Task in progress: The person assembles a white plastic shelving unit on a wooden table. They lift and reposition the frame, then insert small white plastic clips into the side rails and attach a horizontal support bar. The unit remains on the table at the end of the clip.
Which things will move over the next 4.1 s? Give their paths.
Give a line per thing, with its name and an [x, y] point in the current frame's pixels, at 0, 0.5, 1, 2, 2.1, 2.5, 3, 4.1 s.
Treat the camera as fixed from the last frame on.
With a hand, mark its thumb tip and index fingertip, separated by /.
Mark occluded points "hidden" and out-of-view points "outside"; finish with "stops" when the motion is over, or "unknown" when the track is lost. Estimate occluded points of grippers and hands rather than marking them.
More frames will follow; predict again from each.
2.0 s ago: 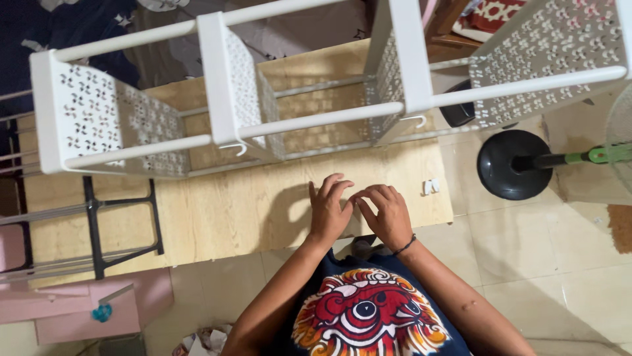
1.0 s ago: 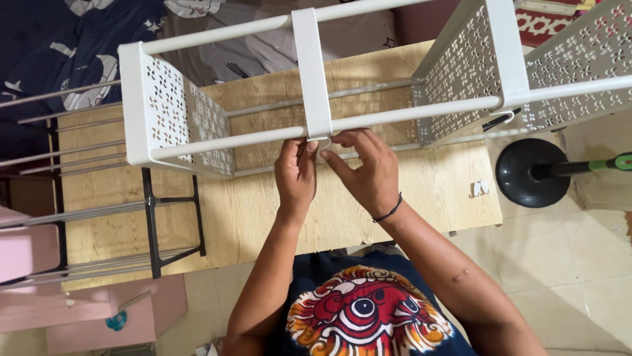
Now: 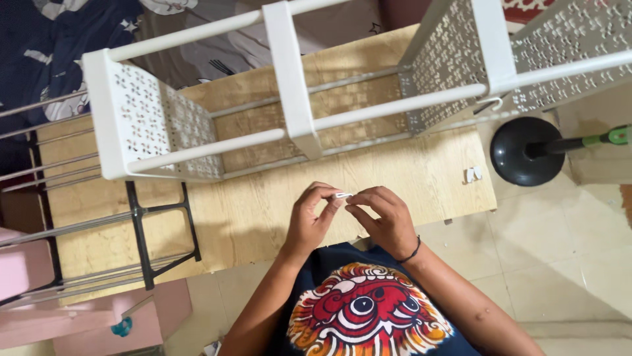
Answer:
small white plastic hook: [343, 196] [412, 194] [454, 187] [468, 184] stops
small white plastic hook: [478, 173] [478, 173] [478, 173] [493, 176] [496, 180] [488, 177] [485, 177] [483, 179]
left hand: [341, 199]/[339, 194] [412, 195]/[409, 185] [448, 200]/[454, 179] [467, 195]/[469, 174] [470, 195]/[470, 174] [472, 194]/[471, 175] stops
right hand: [350, 209]/[353, 200] [419, 205]/[423, 203] [456, 194]/[461, 192] [494, 192]/[503, 175] [495, 190]/[505, 173] [492, 190]/[496, 184] [488, 186]/[494, 170] [492, 192]/[494, 170]

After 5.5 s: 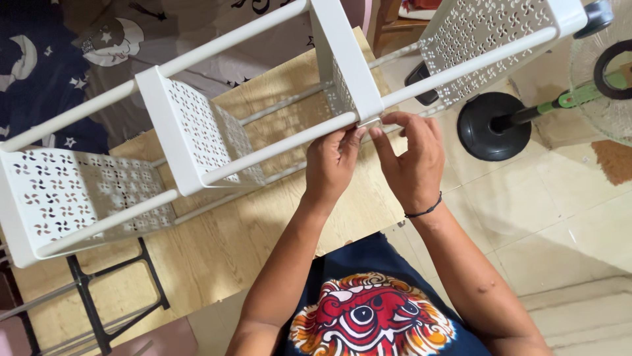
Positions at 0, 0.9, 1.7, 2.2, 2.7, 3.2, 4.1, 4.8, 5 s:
small white plastic hook: [370, 123] [349, 187] [397, 193] [410, 186] [414, 179] [415, 175] hidden [425, 168] [425, 168]
left hand: [362, 130]/[360, 126] [346, 188]/[346, 187] [394, 208]/[393, 186] [409, 198]/[406, 179] [412, 192]/[408, 173] [413, 188]/[408, 168] [369, 155]/[361, 144] [354, 135]/[355, 131] [354, 139]/[356, 134]
right hand: [374, 132]/[387, 122] [354, 199]/[358, 188] [401, 201]/[405, 198] [413, 193]/[418, 190] [416, 190]/[419, 184] [418, 192]/[421, 182] [391, 169]/[393, 159] [368, 142]/[370, 133] [368, 149]/[368, 137]

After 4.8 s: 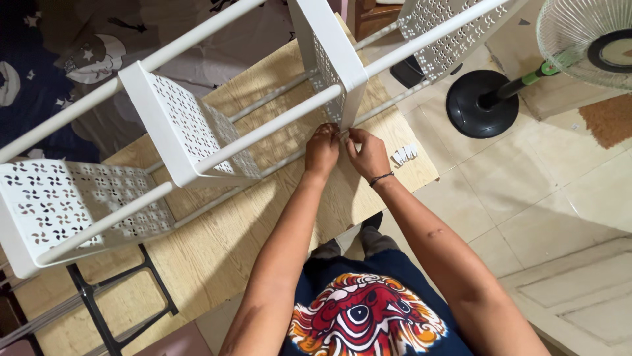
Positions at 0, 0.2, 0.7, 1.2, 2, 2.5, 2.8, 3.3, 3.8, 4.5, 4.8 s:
small white plastic hook: [343, 135] [341, 140] [369, 181] [387, 179] [389, 171] stops
left hand: [335, 134]/[336, 130] [335, 138]/[336, 132] [367, 179]/[366, 168] [385, 182]/[384, 172] [388, 178]/[385, 168] [387, 173]/[384, 165] [386, 175]/[383, 165] stops
right hand: [348, 140]/[350, 131] [348, 147]/[347, 136] [376, 188]/[377, 183] [393, 188]/[396, 182] [394, 182]/[400, 177] [393, 182]/[400, 180] [397, 182]/[407, 176] [398, 178]/[403, 175] [400, 179]/[404, 174] [413, 163]/[412, 159] [414, 158]/[416, 156]

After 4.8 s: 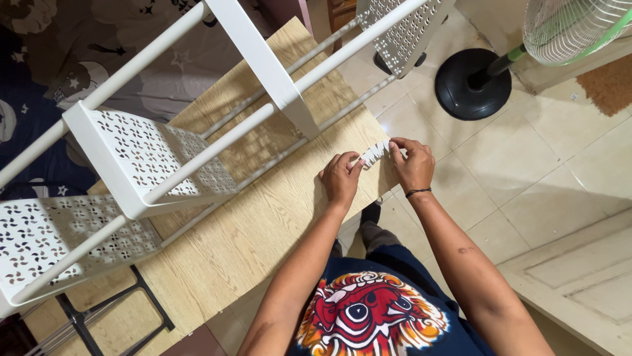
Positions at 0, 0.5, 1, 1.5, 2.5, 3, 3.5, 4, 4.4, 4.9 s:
left hand: [364, 163]/[358, 158] [364, 163]/[358, 159] [364, 163]/[359, 159] [363, 161]/[359, 158] [354, 153]/[364, 144] [359, 156]/[369, 149] stops
right hand: [391, 145]/[392, 142] [388, 147]/[388, 143] [387, 145]/[387, 140] [387, 145]/[388, 141] [388, 165]/[399, 140] [386, 163]/[399, 139] [386, 164]/[401, 138] [381, 167]/[402, 135] [381, 166]/[402, 135] unknown

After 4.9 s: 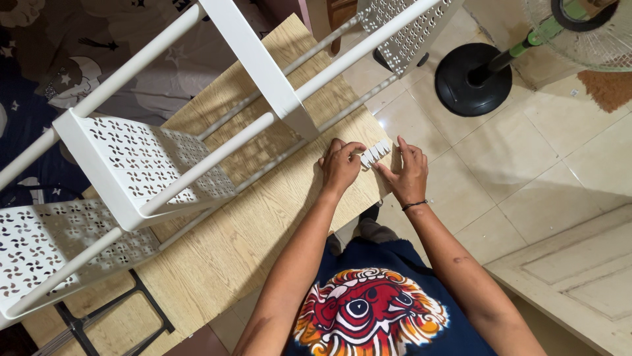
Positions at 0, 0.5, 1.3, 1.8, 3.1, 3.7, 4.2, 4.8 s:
left hand: [355, 157]/[363, 150] [356, 159]/[365, 150] [352, 160]/[359, 154] [353, 162]/[362, 149] [352, 162]/[355, 164] stops

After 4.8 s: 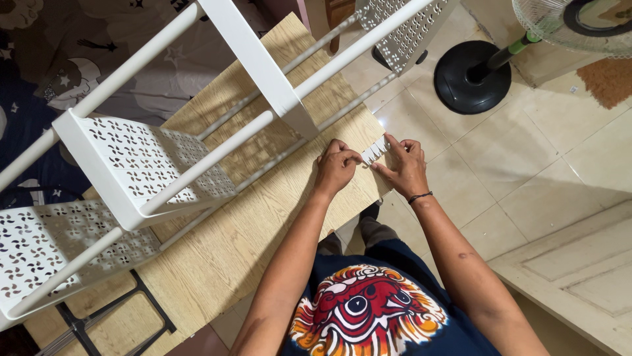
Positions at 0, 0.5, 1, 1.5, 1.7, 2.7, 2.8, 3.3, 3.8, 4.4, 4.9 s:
left hand: [353, 162]/[359, 162] [353, 163]/[361, 162] [354, 163]/[361, 162] [338, 168]/[337, 157] [309, 202]/[309, 189] [96, 229]/[54, 216] [89, 213]/[64, 204] [96, 208]/[83, 206] [97, 208]/[90, 204] [105, 206]/[97, 209] [107, 201]/[96, 211]
right hand: [374, 169]/[386, 137] [374, 169]/[387, 137] [374, 171]/[389, 136] [381, 181]/[409, 136] [380, 196]/[417, 157] [130, 226]/[83, 198] [105, 216]/[68, 190] [93, 210]/[100, 192] [79, 203]/[106, 193] [142, 175]/[96, 155] [140, 173]/[102, 157]

